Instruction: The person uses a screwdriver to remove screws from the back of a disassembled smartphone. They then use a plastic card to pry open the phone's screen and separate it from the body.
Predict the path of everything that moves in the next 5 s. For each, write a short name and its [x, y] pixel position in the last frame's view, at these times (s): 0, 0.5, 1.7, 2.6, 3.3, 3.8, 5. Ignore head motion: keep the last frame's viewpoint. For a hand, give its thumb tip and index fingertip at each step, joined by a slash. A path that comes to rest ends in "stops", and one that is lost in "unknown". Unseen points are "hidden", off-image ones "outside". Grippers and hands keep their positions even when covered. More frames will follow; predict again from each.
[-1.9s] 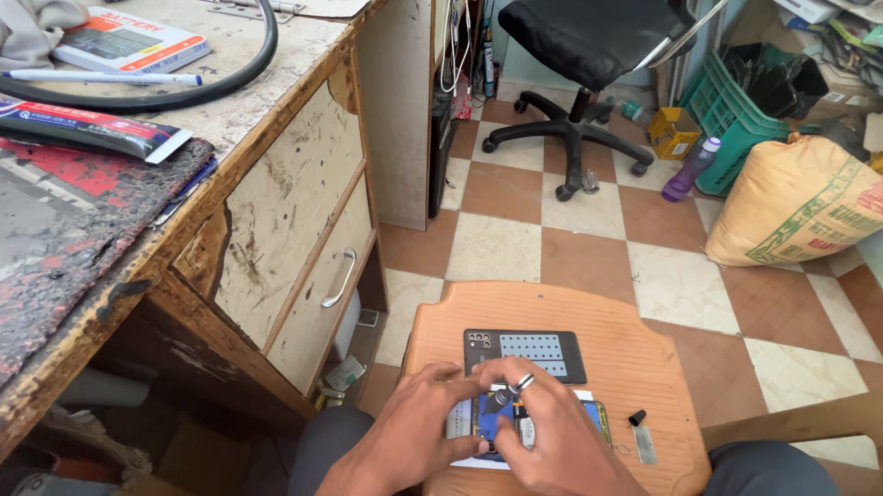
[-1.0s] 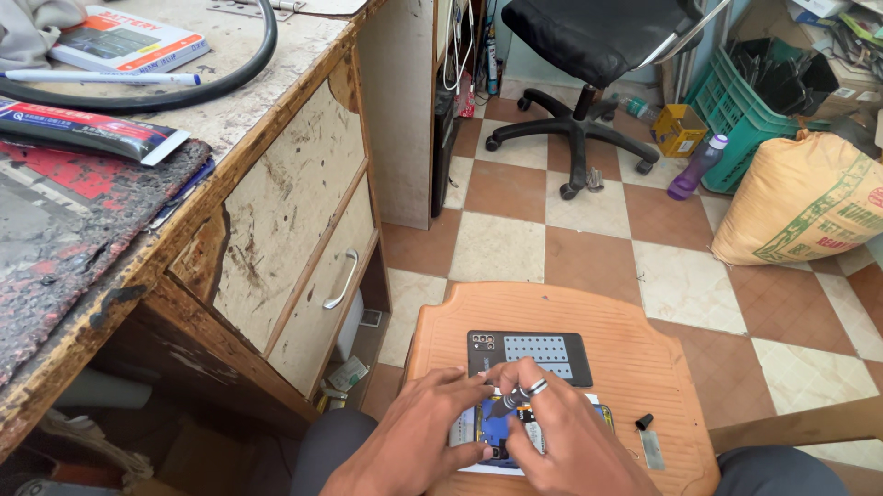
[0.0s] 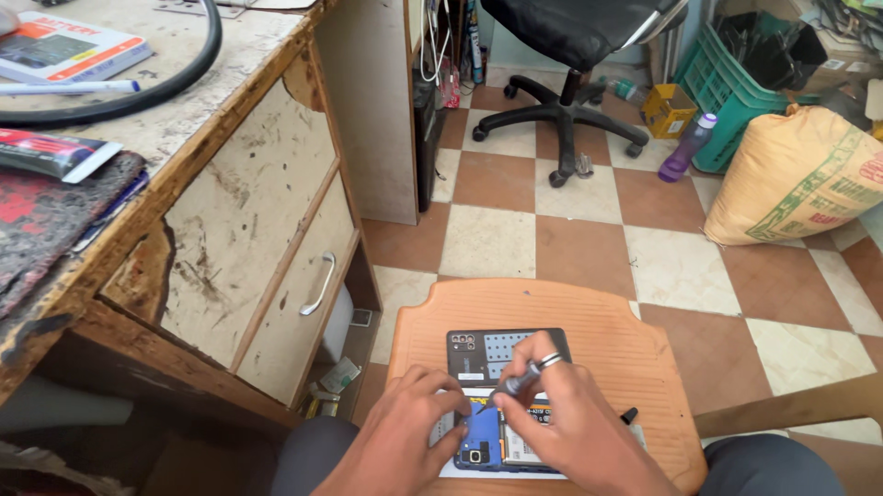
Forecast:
small grey precision screwdriver: [513, 384] [493, 397] [604, 333] [584, 344] [577, 355] [527, 398] [478, 423]
left hand: [460, 436]/[461, 419] [458, 436]/[461, 418] [460, 392]/[479, 375] [480, 469]/[498, 462] [459, 472]/[481, 464] [428, 391]/[450, 372] [445, 414]/[457, 363]
right hand: [498, 397]/[520, 375] [480, 406]/[500, 387] [577, 336]/[605, 325] [560, 345]/[591, 333] [553, 356]/[578, 345] [516, 395]/[535, 378] [453, 444]/[470, 410]

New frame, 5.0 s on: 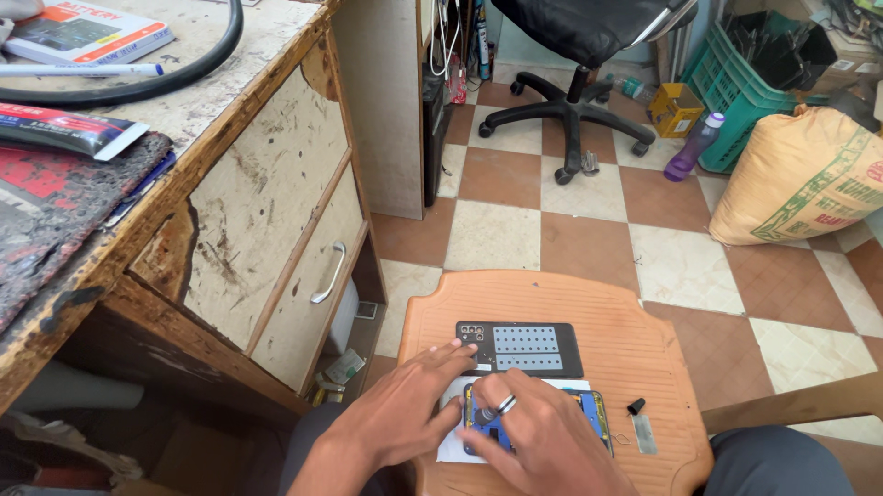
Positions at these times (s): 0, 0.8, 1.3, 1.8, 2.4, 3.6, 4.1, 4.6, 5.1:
small grey precision screwdriver: [488, 411] [491, 408] [494, 402] [517, 382] [547, 375] [496, 411] [479, 430] [469, 442] [476, 435]
left hand: [455, 403]/[466, 354] [441, 409]/[478, 367] [459, 438]/[485, 398] [473, 425]/[477, 401] [482, 376]/[491, 367] [459, 448]/[468, 410] [457, 446]/[470, 414] [453, 447]/[462, 424] [457, 446]/[464, 415]
right hand: [463, 431]/[481, 397] [482, 430]/[491, 403] [494, 427]/[487, 388] [497, 393]/[523, 368] [528, 390]/[553, 363] [477, 426]/[495, 398] [457, 447]/[479, 424] [487, 459]/[477, 433] [479, 451]/[480, 423]

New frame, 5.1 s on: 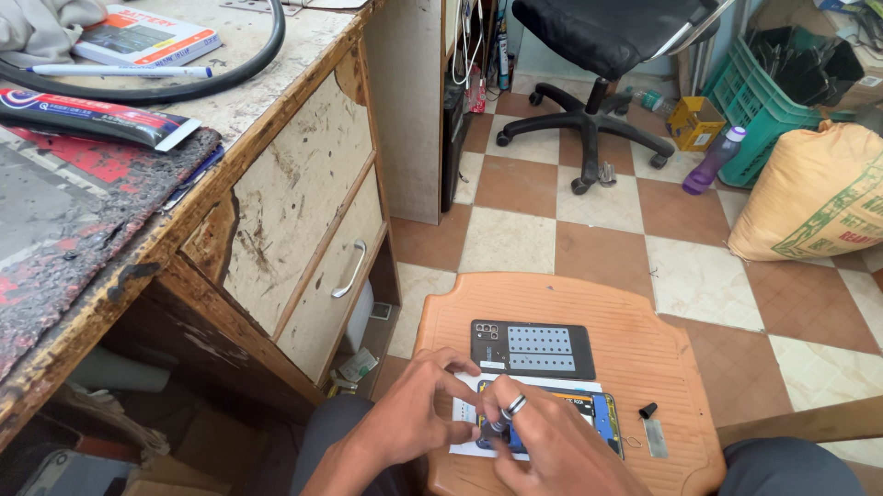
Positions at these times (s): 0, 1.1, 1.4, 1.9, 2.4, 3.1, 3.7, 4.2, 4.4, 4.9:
small grey precision screwdriver: [494, 428] [530, 397] [597, 372] [634, 363] [631, 368] stops
left hand: [475, 439]/[481, 410] [473, 451]/[485, 434] [475, 454]/[488, 444] [484, 439]/[467, 433] [486, 440]/[470, 428] [477, 441]/[462, 434] [476, 441]/[458, 422] [479, 428]/[460, 395] [500, 384]/[481, 356] [525, 347]/[522, 332]
right hand: [496, 444]/[498, 416] [514, 407]/[534, 382] [568, 380]/[594, 356] [606, 366]/[635, 348] [602, 375]/[622, 360] [603, 381]/[617, 360] [602, 379]/[615, 364] [603, 381]/[618, 369] [604, 375]/[616, 359] [604, 378]/[621, 370]

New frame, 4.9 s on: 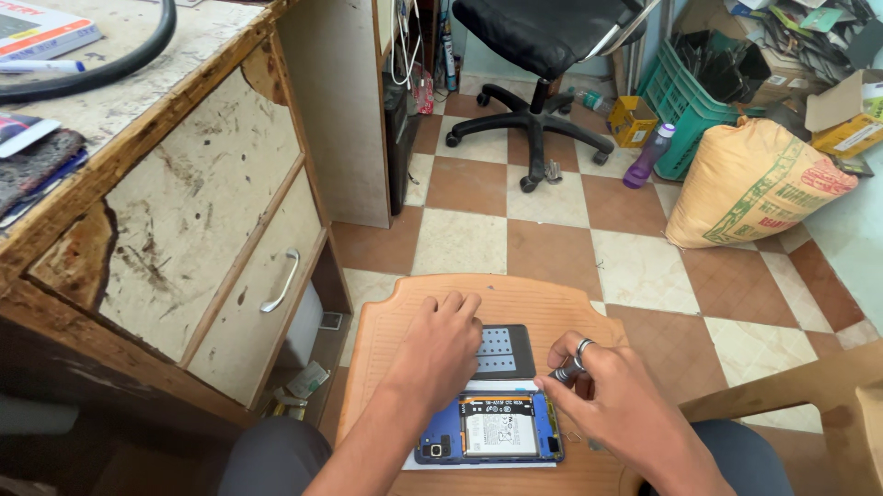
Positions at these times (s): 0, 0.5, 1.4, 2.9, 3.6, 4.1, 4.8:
small grey precision screwdriver: [564, 372] [561, 375] [556, 370] [547, 364] [551, 360] [562, 362] [553, 368]
opened blue smartphone with exposed battery: [490, 427] [493, 428] [492, 423] [469, 422] stops
left hand: [464, 352]/[461, 337] [509, 409]/[506, 377] [505, 474]/[493, 389] [510, 406]/[512, 389] [513, 400]/[513, 384] [470, 370]/[476, 367] [494, 395]/[503, 378]
right hand: [537, 380]/[554, 371] [534, 385]/[558, 375] [541, 384]/[550, 353] [559, 389]/[539, 355] [532, 370]/[547, 352] [539, 368]/[556, 357] [536, 382]/[547, 361]

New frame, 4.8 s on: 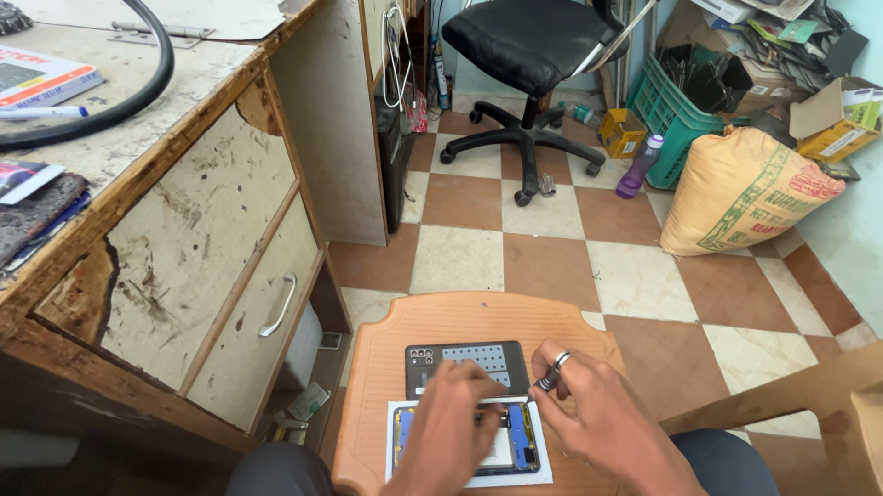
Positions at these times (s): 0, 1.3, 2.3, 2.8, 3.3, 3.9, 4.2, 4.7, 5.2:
small grey precision screwdriver: [548, 380] [547, 384] [540, 390] [562, 381] [559, 398] [558, 396] [555, 395] [552, 399] [550, 405]
left hand: [491, 409]/[499, 392] [503, 419]/[520, 402] [511, 421]/[518, 406] [515, 425]/[516, 406] [478, 387]/[484, 377] [459, 392]/[471, 377] [496, 416]/[507, 400] [494, 424]/[511, 403] [500, 424]/[513, 406]
right hand: [531, 395]/[542, 374] [530, 394]/[540, 365] [561, 413]/[540, 373] [541, 384]/[555, 365] [540, 405]/[553, 397] [534, 403]/[549, 393] [531, 400]/[547, 391] [522, 401]/[546, 392] [532, 407]/[544, 386]

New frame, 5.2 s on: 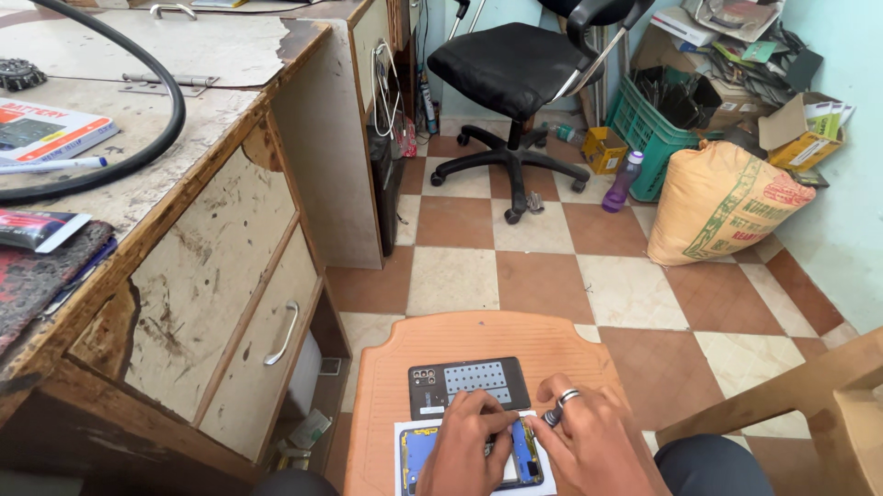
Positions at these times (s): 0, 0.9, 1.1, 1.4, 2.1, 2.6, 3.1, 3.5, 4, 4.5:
left hand: [504, 438]/[516, 419] [491, 471]/[511, 425] [492, 472]/[512, 426] [493, 473]/[513, 425] [502, 460]/[504, 437] [502, 460]/[504, 437] [500, 462]/[504, 439] [506, 450]/[501, 427] [491, 437]/[492, 429] [435, 411]/[443, 400]
right hand: [534, 420]/[544, 398] [536, 426]/[544, 401] [564, 432]/[552, 399] [550, 434]/[551, 395] [546, 419]/[560, 404] [545, 421]/[561, 403] [543, 421]/[560, 404] [540, 415]/[558, 399] [528, 415]/[549, 404] [539, 424]/[547, 407]

